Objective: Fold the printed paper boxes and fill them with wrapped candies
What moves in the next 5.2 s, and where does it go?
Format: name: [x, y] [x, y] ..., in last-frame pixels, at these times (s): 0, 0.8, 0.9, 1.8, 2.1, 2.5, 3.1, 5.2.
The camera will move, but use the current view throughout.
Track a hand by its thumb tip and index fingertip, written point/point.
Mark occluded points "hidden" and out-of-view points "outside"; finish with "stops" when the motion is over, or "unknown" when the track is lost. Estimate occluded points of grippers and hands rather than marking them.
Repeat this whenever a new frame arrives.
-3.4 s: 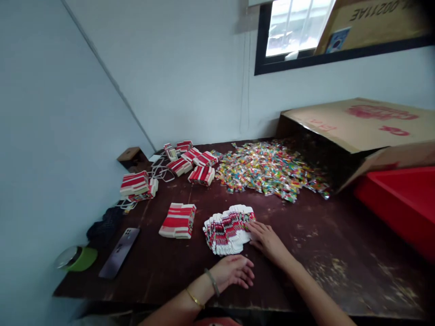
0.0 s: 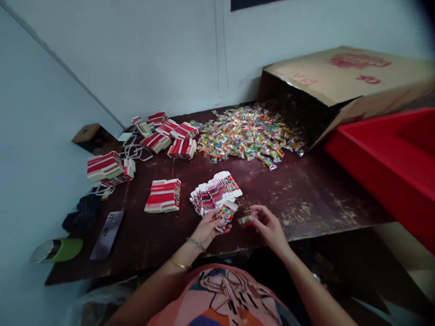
small colorful printed candy box: [226, 215] [237, 230] [239, 230] [237, 226] [238, 228] [239, 231] [294, 234] hidden
left hand: [227, 221]/[226, 213] [237, 215]/[246, 225] [238, 217]/[249, 225] [243, 229]/[246, 226] [242, 227]/[246, 221] [245, 236]/[247, 226] [251, 232]/[252, 221] unknown
right hand: [252, 211]/[252, 207] [251, 219]/[246, 213] [251, 221]/[246, 213] [244, 228]/[236, 224] [244, 218]/[238, 218] [244, 217]/[239, 217] [300, 228]/[292, 222] [303, 272]/[297, 267]

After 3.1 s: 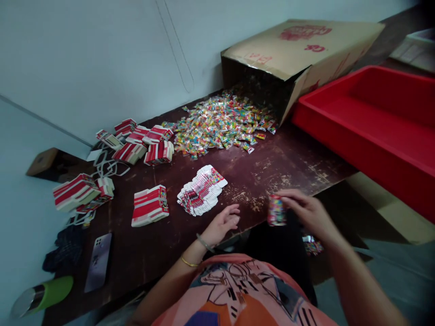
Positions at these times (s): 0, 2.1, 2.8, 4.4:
small colorful printed candy box: hidden [285, 255] [262, 256] [267, 246]
right hand: [280, 203]/[273, 199] [289, 242]/[284, 239] [264, 241]/[257, 238] [339, 294]/[339, 303]

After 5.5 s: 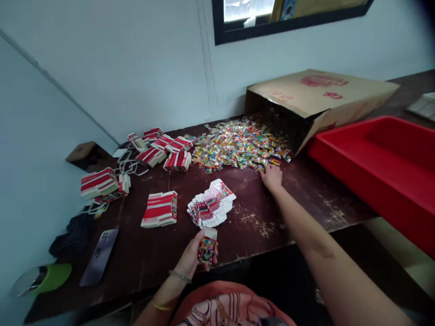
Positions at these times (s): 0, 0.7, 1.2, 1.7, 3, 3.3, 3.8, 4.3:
small colorful printed candy box: [207, 248] [231, 247] [233, 241] [230, 233] hidden hidden hidden hidden
small colorful printed candy box: hidden hidden hidden hidden [220, 189] [218, 223] [223, 248] [215, 249]
left hand: [206, 227]/[219, 242] [233, 230]/[241, 244] [230, 228]/[241, 241] [233, 231]/[237, 233] [234, 238]/[238, 238] [217, 221]/[226, 220] [233, 261]/[232, 257] [214, 245]/[215, 234]
right hand: [260, 170]/[260, 169] [242, 235]/[232, 231] [241, 235]/[239, 232] [234, 236]/[225, 232] [230, 196]/[226, 193] [232, 231]/[222, 226] [224, 251]/[228, 252] [219, 240]/[223, 235]

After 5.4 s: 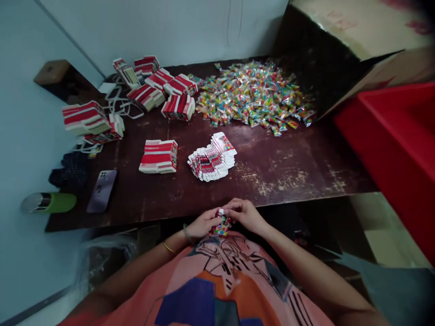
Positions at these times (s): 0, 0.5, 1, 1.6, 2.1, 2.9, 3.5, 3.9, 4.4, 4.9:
small colorful printed candy box: [220, 225] [222, 222] [224, 219] [203, 214] [232, 187] [243, 197] [241, 194] [242, 201] hidden hidden
fanned stack of flat printed boxes: [211, 158] [211, 158] [211, 158] [211, 158] [211, 158] [211, 158] [211, 158] [211, 158] [211, 158] [223, 158]
small wrapped candy: hidden hidden hidden [276, 122] [253, 190] hidden hidden hidden hidden hidden
left hand: [225, 220]/[230, 214] [226, 219]/[231, 212] [228, 218]/[232, 210] [202, 218]/[206, 208] [240, 192]/[240, 185] [246, 196]/[247, 196] [245, 188]/[251, 188] [248, 196]/[252, 192] [232, 184]/[235, 184] unknown
right hand: [224, 211]/[220, 211] [228, 207]/[225, 210] [231, 209]/[224, 210] [277, 127]/[275, 122] [254, 205]/[254, 191] [254, 195]/[248, 193] [253, 188]/[245, 184] [254, 195]/[248, 187] [237, 156]/[234, 146] [252, 178]/[254, 166]

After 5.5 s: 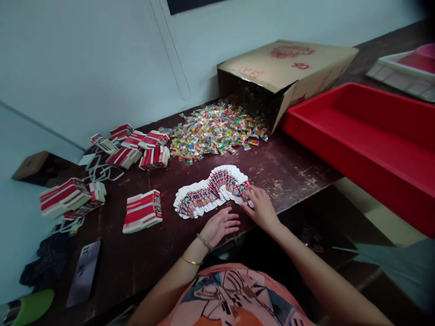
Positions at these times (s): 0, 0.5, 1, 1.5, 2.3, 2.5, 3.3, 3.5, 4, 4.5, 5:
small colorful printed candy box: [245, 193] [227, 214] [227, 249] [233, 258] [235, 267] [234, 264] [225, 257] [213, 264] [221, 217] [225, 226] [222, 227]
small wrapped candy: hidden hidden hidden hidden hidden hidden hidden [251, 147] [253, 216] [228, 210] hidden
left hand: [229, 211]/[234, 209] [231, 216]/[234, 212] [238, 258]/[239, 254] [232, 246]/[227, 235] [234, 250]/[241, 237] [234, 260]/[241, 240] [229, 253]/[232, 228] [211, 266]/[220, 251] [223, 218]/[224, 209] [231, 238]/[229, 221] [217, 216]/[228, 220]
right hand: [242, 208]/[239, 199] [231, 233]/[221, 227] [231, 246]/[233, 247] [237, 239]/[239, 241] [231, 245]/[230, 253] [233, 249]/[228, 250] [237, 192]/[232, 190] [250, 150]/[250, 142] [251, 233]/[250, 221] [230, 203]/[228, 204] [230, 218]/[226, 210]

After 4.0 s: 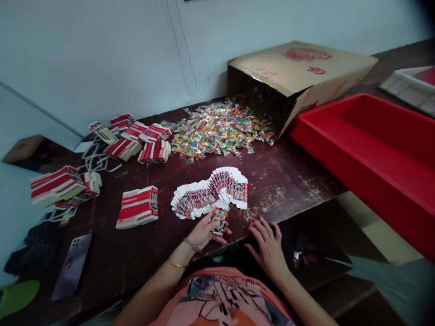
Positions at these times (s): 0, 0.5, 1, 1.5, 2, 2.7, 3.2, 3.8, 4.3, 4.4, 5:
small colorful printed candy box: [220, 220] [223, 230] [220, 231] [222, 235] [237, 233] hidden hidden hidden hidden hidden hidden
small colorful printed candy box: [240, 192] [240, 192] [240, 192] [240, 192] [240, 192] [240, 185] [226, 240] [228, 249] [241, 261] [237, 259] [236, 262]
small wrapped candy: [252, 222] [228, 215] hidden hidden hidden hidden hidden hidden hidden hidden hidden
left hand: [222, 222]/[223, 212] [228, 244]/[228, 225] [216, 219]/[227, 224] [223, 227]/[230, 225] [237, 224]/[242, 217] [233, 230]/[236, 227] [238, 240]/[236, 238] [242, 256]/[237, 249] [253, 266]/[249, 263] [254, 270]/[248, 265] [235, 262]/[234, 250]
right hand: [249, 239]/[248, 226] [230, 208]/[228, 209] [230, 224]/[226, 214] [227, 230]/[217, 225] [240, 227]/[236, 216] [245, 201]/[241, 195] [236, 231]/[233, 225] [233, 244]/[232, 242] [246, 251]/[245, 257] [249, 255]/[250, 261] [242, 250]/[239, 248]

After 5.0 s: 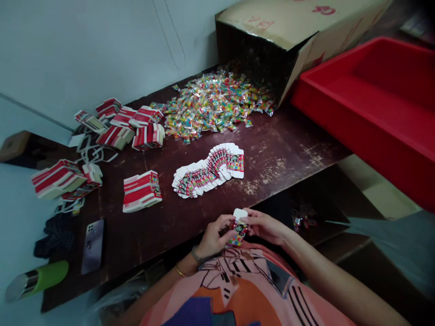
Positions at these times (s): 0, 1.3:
small colorful printed candy box: [237, 230] [210, 236]
left hand: [236, 230]/[235, 220] [201, 239]/[213, 230]
right hand: [242, 219]/[240, 218] [252, 121]/[251, 113]

